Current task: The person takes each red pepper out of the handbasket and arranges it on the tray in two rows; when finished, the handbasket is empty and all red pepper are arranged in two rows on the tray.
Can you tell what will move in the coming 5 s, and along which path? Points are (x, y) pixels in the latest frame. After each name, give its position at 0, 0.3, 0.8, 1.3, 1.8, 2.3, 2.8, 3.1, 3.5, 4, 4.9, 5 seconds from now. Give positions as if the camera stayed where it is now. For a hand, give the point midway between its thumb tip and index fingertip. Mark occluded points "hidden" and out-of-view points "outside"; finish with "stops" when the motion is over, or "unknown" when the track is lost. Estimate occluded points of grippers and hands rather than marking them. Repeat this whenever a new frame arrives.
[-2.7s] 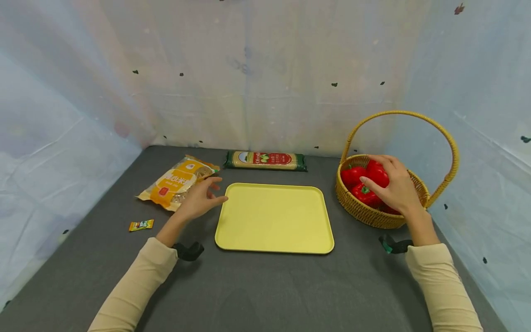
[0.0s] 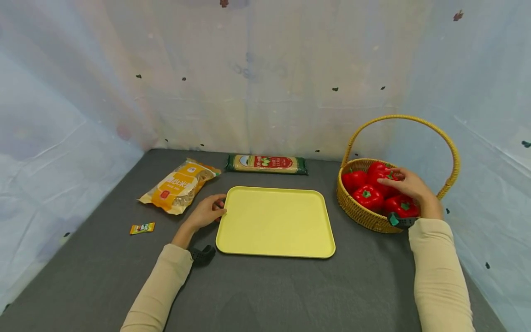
red bell pepper: (382, 177) (382, 177) (385, 170) (350, 159) (298, 165) (268, 172) (250, 182) (245, 186) stops
right hand: (384, 175) (385, 176) (386, 162) (350, 153) (300, 159) (268, 168) (250, 177) (245, 182) stops

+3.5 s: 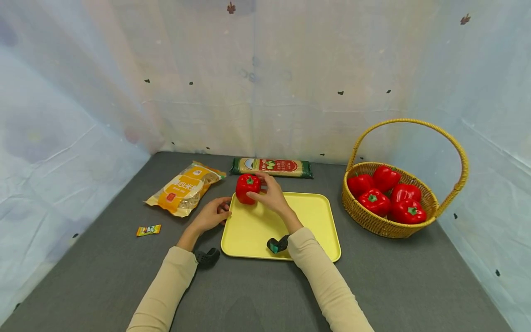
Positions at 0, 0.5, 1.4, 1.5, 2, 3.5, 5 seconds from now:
right hand: (247, 184) (248, 185) (250, 184) (251, 184) (272, 186) (386, 158) (385, 179)

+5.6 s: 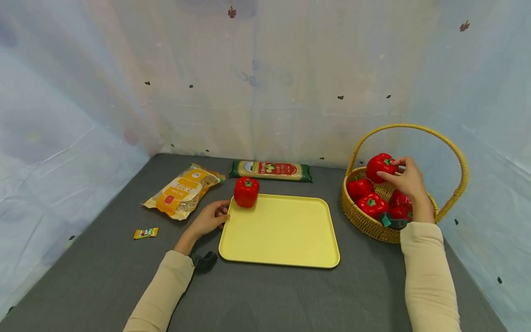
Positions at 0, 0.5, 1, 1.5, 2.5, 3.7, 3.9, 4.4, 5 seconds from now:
red bell pepper: (381, 168) (360, 162) (318, 174) (289, 183) (278, 194) stops
right hand: (386, 169) (367, 164) (323, 177) (291, 182) (276, 188) (294, 177) (304, 175) (330, 175) (353, 167)

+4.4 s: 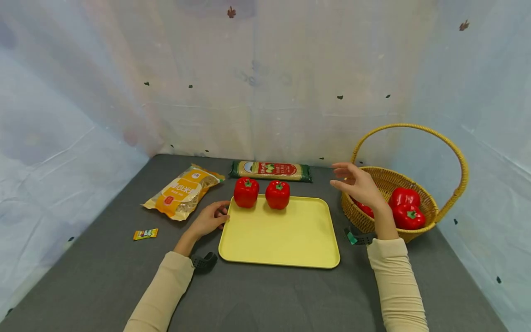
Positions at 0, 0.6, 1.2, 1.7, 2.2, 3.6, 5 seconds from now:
red bell pepper: (360, 189) (360, 189) (360, 189) (360, 189) (360, 190) (357, 171) (316, 193)
right hand: (330, 175) (353, 167) (362, 168) (364, 174) (361, 182) (363, 167) (321, 188)

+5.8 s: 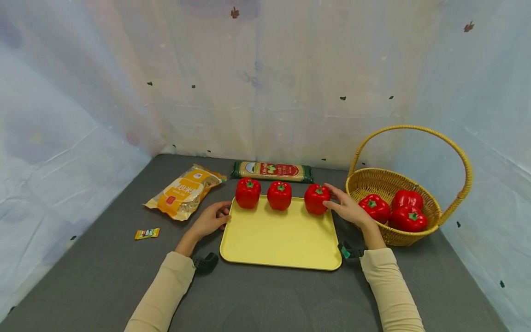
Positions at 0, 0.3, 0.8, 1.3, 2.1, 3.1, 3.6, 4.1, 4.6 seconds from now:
right hand: (321, 194) (320, 195) (320, 194) (321, 192) (337, 179) (397, 167) (405, 170) (402, 181) (402, 190)

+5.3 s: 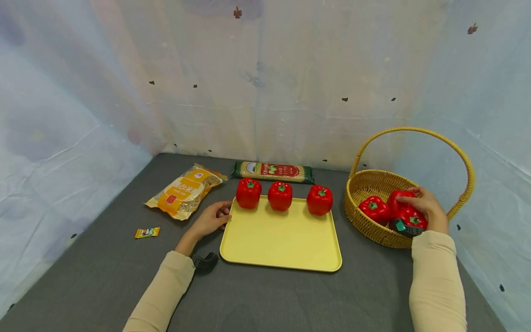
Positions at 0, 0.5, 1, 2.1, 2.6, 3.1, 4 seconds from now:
red bell pepper: (402, 202) (401, 201) hidden (324, 179) (278, 196) (257, 211) (256, 220)

